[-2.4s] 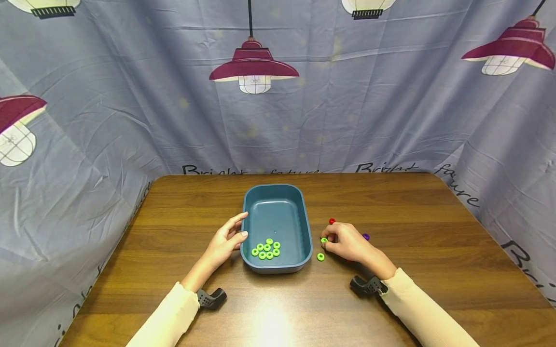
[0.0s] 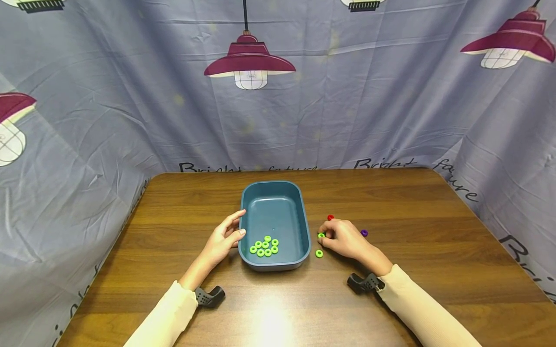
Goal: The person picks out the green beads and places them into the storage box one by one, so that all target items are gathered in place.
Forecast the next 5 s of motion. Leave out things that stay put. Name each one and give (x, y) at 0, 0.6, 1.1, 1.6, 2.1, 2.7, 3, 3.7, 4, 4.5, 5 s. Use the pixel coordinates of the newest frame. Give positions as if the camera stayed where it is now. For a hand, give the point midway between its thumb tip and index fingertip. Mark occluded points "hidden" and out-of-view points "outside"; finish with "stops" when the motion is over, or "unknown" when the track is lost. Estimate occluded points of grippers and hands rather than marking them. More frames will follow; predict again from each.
green ring bead: (321, 235) (321, 235) (321, 235) (321, 235) (319, 221) (280, 223) (269, 228) (272, 234) stops
right hand: (325, 239) (325, 239) (325, 239) (325, 238) (323, 224) (283, 226) (273, 231) (280, 239) (283, 241) (273, 229) (303, 220)

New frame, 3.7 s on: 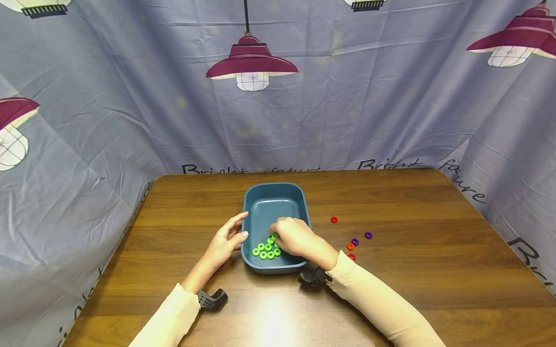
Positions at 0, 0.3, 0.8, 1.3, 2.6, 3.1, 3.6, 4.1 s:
green ring bead: (322, 256) (322, 256) (322, 256) (322, 256) (322, 255) (324, 232) (289, 225) (280, 234)
right hand: (283, 241) (285, 243) (275, 231) (305, 222) (327, 260) (327, 236) (293, 229) (283, 237)

